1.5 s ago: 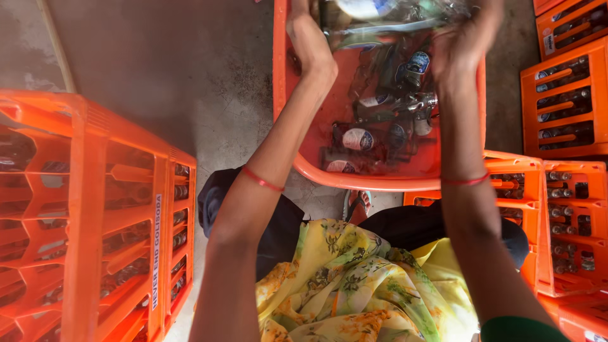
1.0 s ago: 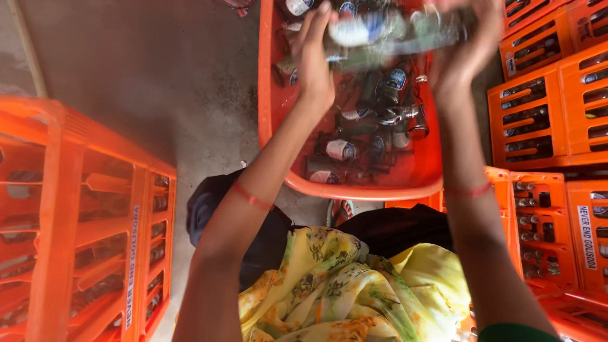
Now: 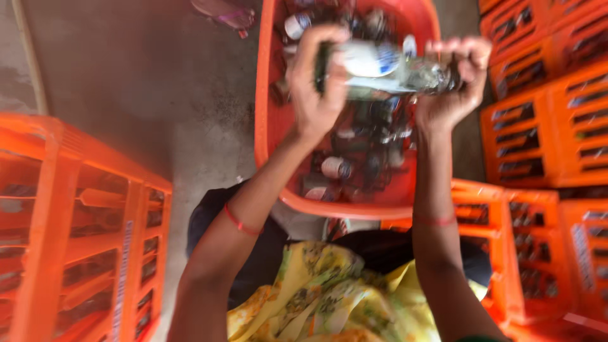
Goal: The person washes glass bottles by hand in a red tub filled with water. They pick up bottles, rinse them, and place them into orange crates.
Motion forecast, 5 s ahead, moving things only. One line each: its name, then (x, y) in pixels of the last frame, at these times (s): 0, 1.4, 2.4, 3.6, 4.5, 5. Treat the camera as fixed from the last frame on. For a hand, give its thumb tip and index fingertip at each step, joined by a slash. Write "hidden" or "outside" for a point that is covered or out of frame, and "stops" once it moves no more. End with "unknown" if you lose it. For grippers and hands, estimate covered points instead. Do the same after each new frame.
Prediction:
glass soda bottle with blue label: (389, 70) (369, 63) (362, 64) (369, 60) (354, 49) (361, 49)
left hand: (346, 33)/(344, 17) (348, 49)/(347, 33) (344, 29)/(346, 26) (339, 36)/(338, 25) (310, 28)/(316, 19) (320, 11)/(317, 6)
right hand: (455, 45)/(450, 29) (417, 64)/(420, 47) (425, 54)/(427, 37) (433, 46)/(429, 55) (429, 40)/(422, 45) (447, 37)/(436, 43)

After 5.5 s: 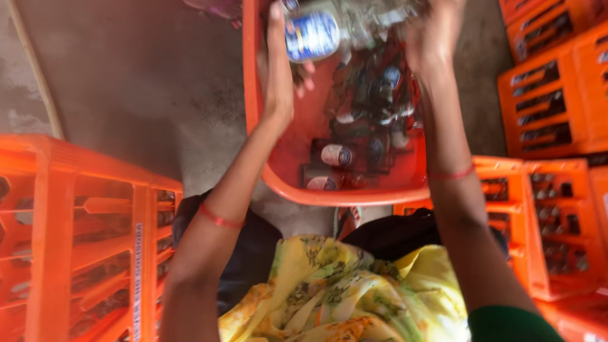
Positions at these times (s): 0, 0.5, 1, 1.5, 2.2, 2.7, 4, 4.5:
glass soda bottle with blue label: (347, 27) (346, 31) (341, 26) (353, 28) (403, 77) (374, 108) (369, 126) (371, 123)
left hand: (273, 9)/(305, 36) (256, 18)/(279, 5) outside/(297, 18) (294, 10)/(307, 31) (320, 141)/(320, 104) (324, 129)/(324, 113) (280, 124)/(270, 80) (286, 126)/(269, 76)
right hand: outside outside outside outside (384, 104)/(398, 61) (379, 143)/(380, 103) (389, 157)/(377, 114) (391, 154)/(379, 111)

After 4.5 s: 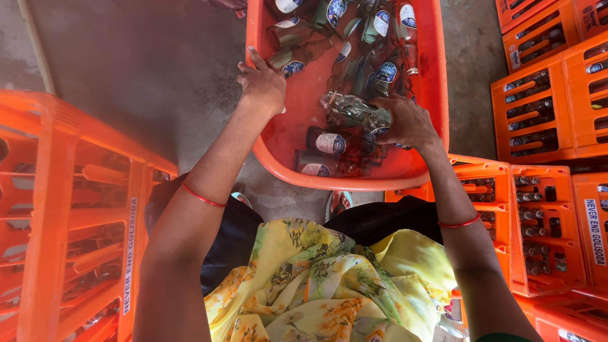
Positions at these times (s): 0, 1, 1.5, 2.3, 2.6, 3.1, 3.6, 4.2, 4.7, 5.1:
glass soda bottle with blue label: (363, 113) (364, 113) (364, 112) (365, 116) (364, 115) (382, 92) (387, 61) (406, 54) (405, 55) (345, 93)
left hand: (280, 113)/(266, 62) (277, 114)/(267, 71) (276, 114)/(268, 71) (276, 114)/(273, 74) (292, 118)/(292, 74) (341, 99)/(337, 63) (337, 87)/(328, 60) (341, 84)/(342, 44) (341, 85)/(340, 48) (297, 86)/(305, 69)
right hand: (381, 145)/(371, 102) (382, 142)/(372, 101) (382, 143)/(372, 102) (384, 140)/(370, 104) (382, 140)/(370, 102) (395, 118)/(412, 53) (411, 64)/(427, 39) (426, 60)/(458, 22) (424, 61)/(459, 20) (350, 113)/(373, 90)

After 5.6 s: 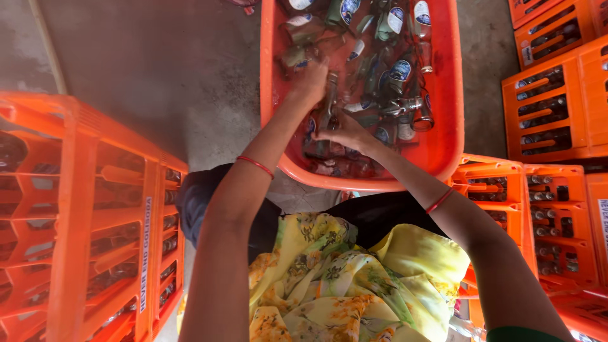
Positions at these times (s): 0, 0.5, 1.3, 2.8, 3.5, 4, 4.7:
glass soda bottle with blue label: (325, 109) (329, 95) (315, 96) (349, 56) (410, 119) (419, 144) (415, 155)
left hand: (323, 79)/(327, 72) (307, 110)/(308, 103) (304, 83)/(306, 57) (298, 81)/(283, 51) (287, 88)/(280, 65) (289, 94)/(285, 63) (288, 93)/(279, 70)
right hand: (314, 138)/(329, 112) (317, 116)/(319, 111) (305, 74)/(315, 61) (353, 25)/outside (394, 118)/(408, 77) (389, 139)/(387, 101) (388, 153)/(383, 117)

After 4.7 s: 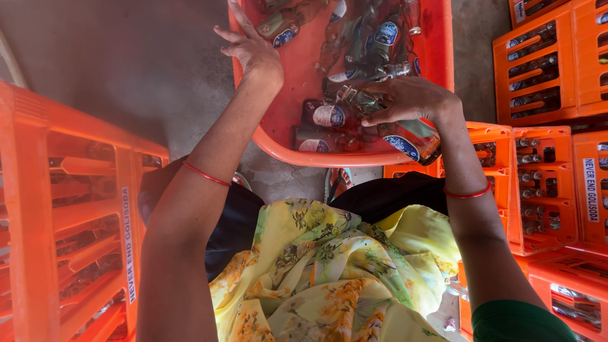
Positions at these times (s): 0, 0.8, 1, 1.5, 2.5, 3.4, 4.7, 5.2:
glass soda bottle with blue label: (394, 126) (396, 145) (398, 117) (395, 5) outside outside hidden outside
left hand: (255, 64)/(243, 36) (354, 130)/(379, 76) (358, 115)/(369, 68) (359, 61)/(353, 14) (349, 52)/(346, 8) (312, 7)/outside unknown
right hand: (366, 126)/(360, 85) (363, 128)/(364, 125) (385, 77)/(366, 93) (427, 46)/outside (360, 6)/outside outside (326, 106)/(313, 91) (323, 111)/(313, 90)

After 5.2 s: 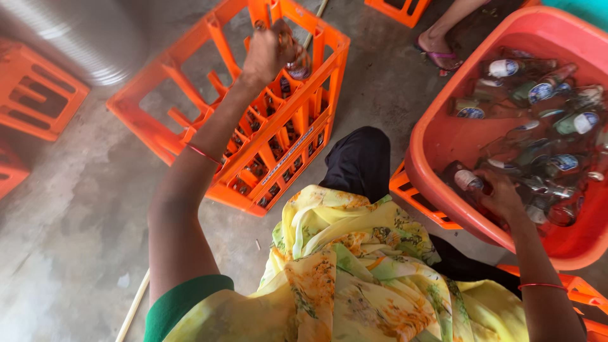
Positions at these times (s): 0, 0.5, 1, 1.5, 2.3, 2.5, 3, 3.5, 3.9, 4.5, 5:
glass soda bottle with blue label: (295, 59) (299, 66) (306, 61) (314, 54) stops
glass soda bottle with blue label: (480, 109) (480, 109) (480, 109) (483, 115) (513, 158) (543, 163) (546, 156) (564, 137) (551, 142) (557, 143) (553, 134)
left hand: (298, 47)/(287, 33) (309, 63)/(302, 52) (348, 6)/(345, 8) (457, 130)/(466, 97) (491, 185)/(497, 153) (498, 188)/(514, 180) (507, 188)/(529, 165) (525, 177)/(538, 135) (520, 181)/(527, 163) (514, 176)/(523, 160) (515, 172)/(532, 158)
right hand: (473, 189)/(475, 170) (465, 199)/(473, 175) (490, 183)/(491, 177) (500, 181)/(497, 178) (565, 126)/(558, 130) outside/(606, 142) outside/(603, 136) (577, 133)/(573, 112) (562, 122)/(560, 119) (574, 126)/(576, 122) (549, 141)/(541, 125)

